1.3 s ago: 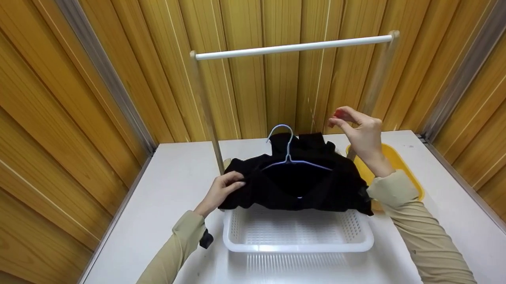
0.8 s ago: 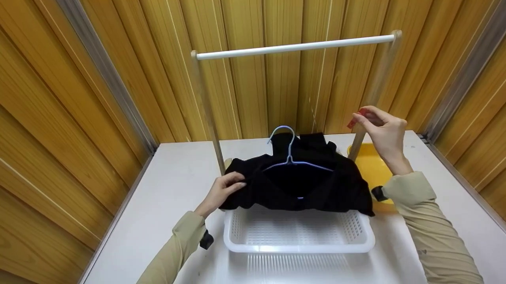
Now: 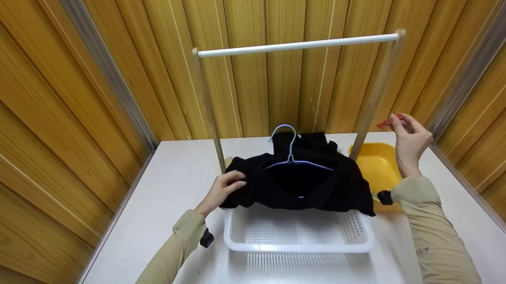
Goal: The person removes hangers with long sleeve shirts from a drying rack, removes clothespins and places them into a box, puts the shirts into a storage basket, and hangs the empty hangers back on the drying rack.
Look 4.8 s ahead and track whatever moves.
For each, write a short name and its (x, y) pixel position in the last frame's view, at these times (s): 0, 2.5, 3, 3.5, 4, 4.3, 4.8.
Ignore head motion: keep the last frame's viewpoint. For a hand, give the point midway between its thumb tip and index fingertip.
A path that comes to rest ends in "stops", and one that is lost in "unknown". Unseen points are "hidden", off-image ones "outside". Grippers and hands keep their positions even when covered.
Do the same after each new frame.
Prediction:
red clothespin: (388, 122) hidden hidden (385, 191) stops

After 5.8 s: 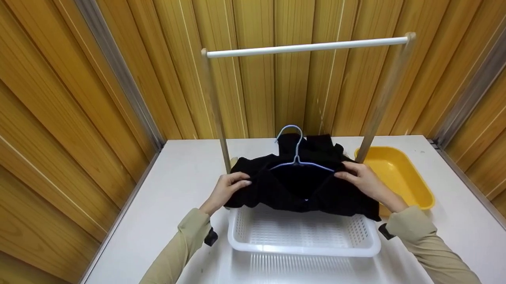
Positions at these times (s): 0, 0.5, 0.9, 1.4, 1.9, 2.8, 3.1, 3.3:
blue wire hanger: (297, 163) (301, 162) (301, 160) (300, 159) (300, 157) (289, 157) stops
left hand: (255, 184) (263, 178) (269, 175) (276, 170) (283, 165) (272, 162) stops
right hand: (339, 175) (341, 172) (341, 172) (341, 170) (339, 170) (352, 171) stops

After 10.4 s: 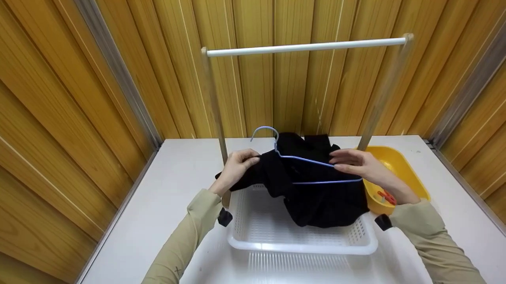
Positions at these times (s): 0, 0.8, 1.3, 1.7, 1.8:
blue wire hanger: (280, 156) (283, 160) (286, 161) (290, 159) (294, 157)
right hand: (340, 163) (316, 169) (315, 170) (321, 168) (324, 166)

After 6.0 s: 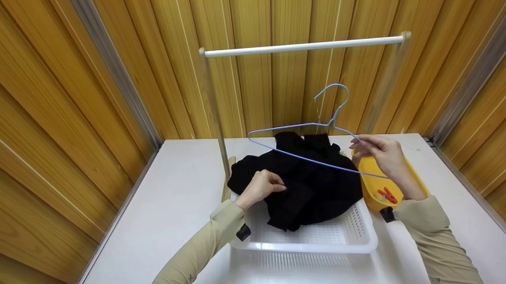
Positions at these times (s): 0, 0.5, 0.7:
left hand: (289, 191) (285, 203) (282, 197)

